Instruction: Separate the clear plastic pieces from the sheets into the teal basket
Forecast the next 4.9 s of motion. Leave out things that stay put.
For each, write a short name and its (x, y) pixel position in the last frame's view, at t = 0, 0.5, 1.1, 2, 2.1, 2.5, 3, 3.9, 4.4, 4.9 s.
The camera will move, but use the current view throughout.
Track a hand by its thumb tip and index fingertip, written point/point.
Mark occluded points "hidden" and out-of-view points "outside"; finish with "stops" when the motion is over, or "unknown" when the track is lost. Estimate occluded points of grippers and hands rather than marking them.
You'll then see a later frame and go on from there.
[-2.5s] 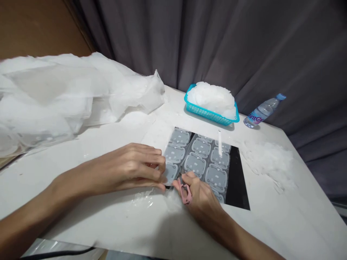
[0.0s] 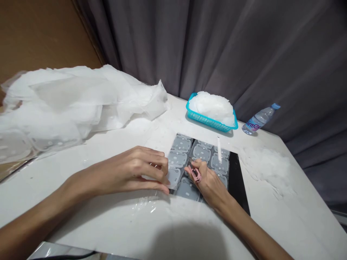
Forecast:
pink thread snips: (195, 173) (198, 171) (194, 165) (196, 163) (195, 161) (193, 159) (216, 160) (241, 150) (237, 148) (235, 147)
large translucent plastic sheet: (146, 145) (147, 144) (145, 145) (145, 144) (144, 144) (145, 144) (144, 143) (144, 164) (128, 163) (125, 155)
left hand: (167, 189)/(164, 193) (167, 190)/(166, 192) (167, 190)/(167, 192) (167, 189)/(165, 192) (167, 189)/(163, 193) (166, 189)/(161, 192) (163, 189)/(163, 192) (170, 130)/(156, 133) (148, 123)/(148, 124) unknown
right hand: (187, 172)/(190, 165) (191, 171)/(193, 166) (188, 163)/(190, 164) (189, 162)/(192, 157) (188, 161)/(191, 157) (187, 159)/(190, 159) (208, 156)/(210, 152) (236, 149)/(232, 148) (236, 150)/(231, 144) (235, 150)/(231, 150)

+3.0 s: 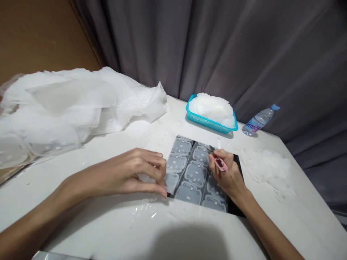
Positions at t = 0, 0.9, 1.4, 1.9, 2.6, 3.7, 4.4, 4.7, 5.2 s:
pink thread snips: (219, 163) (242, 152) (238, 149) (236, 149) (236, 152) (245, 152) stops
flat white scraper tool: (219, 144) (219, 144) (219, 144) (219, 144) (219, 144) (208, 157) (219, 139) (224, 138) (245, 162)
large translucent plastic sheet: (146, 147) (141, 166) (125, 166) (126, 152) (127, 134) stops
left hand: (165, 194)/(165, 197) (171, 132)/(157, 135) (149, 126)/(149, 126) unknown
right hand: (210, 158)/(212, 155) (237, 151)/(233, 150) (237, 151)/(232, 145) (236, 151)/(232, 152) (236, 155)/(232, 149) (200, 141)/(209, 144) (224, 124)/(221, 124) (218, 133)/(216, 138) (227, 162)/(227, 166)

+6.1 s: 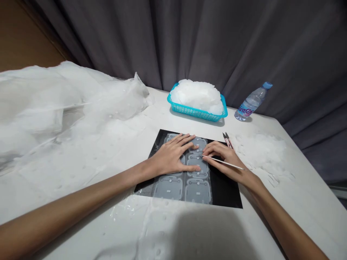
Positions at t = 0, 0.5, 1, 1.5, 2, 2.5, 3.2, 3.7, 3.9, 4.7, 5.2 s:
flat white scraper tool: (223, 162) (221, 163) (220, 168) (222, 167) (223, 171) (230, 141) (212, 142) (206, 145) (201, 142) (215, 146) (217, 145)
clear rounded plastic piece: (198, 145) (198, 145) (198, 145) (198, 145) (198, 144) (198, 139) (188, 153) (189, 152) (195, 159) (189, 149) (190, 149)
left hand: (200, 172)/(197, 146) (201, 171)/(197, 147) (201, 173)/(197, 147) (201, 173)/(196, 146) (201, 173)/(196, 134) (185, 133)/(191, 148) (194, 144)/(190, 149) (193, 145)/(189, 150) (197, 159)/(194, 164) (192, 138)/(192, 144) (193, 140)/(195, 144)
right hand: (205, 158)/(204, 158) (203, 158)/(201, 160) (203, 159)/(199, 161) (205, 160)/(200, 160) (203, 150)/(196, 147) (205, 138)/(199, 142) (194, 140)/(197, 145) (193, 140)/(195, 145) (202, 133)/(201, 137) (198, 142)/(197, 143) (199, 142)/(199, 141)

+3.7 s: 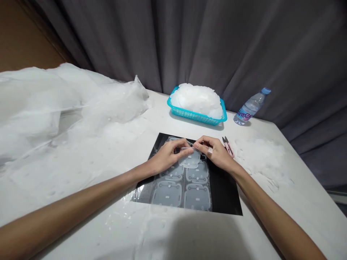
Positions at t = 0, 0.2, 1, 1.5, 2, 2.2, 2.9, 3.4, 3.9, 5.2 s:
flat white scraper tool: (206, 149) (200, 146) (216, 150) (217, 149) (222, 149) (223, 149) (218, 149) (235, 107) (214, 118) (197, 163)
clear rounded plastic piece: (189, 157) (196, 165) (189, 154) (190, 154) (191, 154) (190, 154) (194, 152) (217, 108) (211, 110) hidden
left hand: (193, 149)/(189, 155) (197, 164)/(194, 169) (192, 143)/(193, 149) (194, 144)/(195, 149) (192, 143)/(194, 147) (187, 134)/(194, 146) (194, 153)/(191, 145) (178, 165)/(180, 146) (177, 169)/(180, 153) (177, 169)/(178, 152)
right hand: (193, 144)/(195, 149) (202, 137)/(201, 141) (198, 147)/(197, 148) (199, 147)/(199, 146) (202, 147)/(199, 146) (202, 147)/(199, 145) (200, 148)/(200, 148) (226, 103)/(224, 103) (209, 111)/(216, 104) (179, 161)/(177, 163)

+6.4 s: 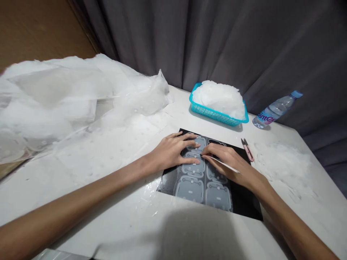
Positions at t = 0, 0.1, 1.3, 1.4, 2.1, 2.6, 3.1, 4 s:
flat white scraper tool: (223, 164) (224, 162) (223, 174) (231, 154) (242, 165) (216, 162) (220, 152) (239, 157)
clear rounded plastic piece: (197, 144) (197, 144) (193, 144) (202, 139) (195, 162) (195, 165) (201, 166) (201, 158)
left hand: (200, 163)/(199, 146) (199, 164)/(198, 146) (198, 150)/(189, 140) (197, 153)/(188, 141) (202, 152)/(199, 153) (202, 159)/(197, 151) (203, 165)/(196, 173) (203, 147)/(200, 152)
right hand: (205, 158)/(201, 160) (206, 157)/(203, 159) (203, 152)/(195, 150) (217, 135)/(210, 137) (212, 160)/(197, 167) (201, 152)/(198, 149) (204, 144)/(205, 150) (212, 153)/(208, 153)

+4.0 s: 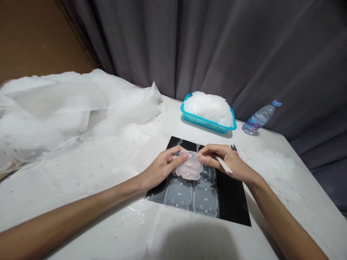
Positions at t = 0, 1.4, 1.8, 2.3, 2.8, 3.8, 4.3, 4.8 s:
flat white scraper tool: (223, 164) (217, 159) (210, 162) (210, 162) (211, 165) (245, 112) (213, 110) (208, 114)
clear rounded plastic piece: (189, 165) (191, 165) (191, 166) (192, 168) (193, 169) (225, 109) (205, 108) (206, 109)
left hand: (190, 155)/(189, 160) (193, 167)/(191, 157) (193, 169)/(193, 167) (193, 168)/(193, 169) (192, 163)/(194, 170) (190, 194)/(197, 182) stops
right hand: (198, 160)/(196, 161) (198, 158)/(195, 150) (192, 158)/(186, 149) (193, 157)/(192, 158) (194, 159)/(189, 156) (237, 101)/(236, 102) (210, 103)/(209, 103) (213, 105)/(212, 106)

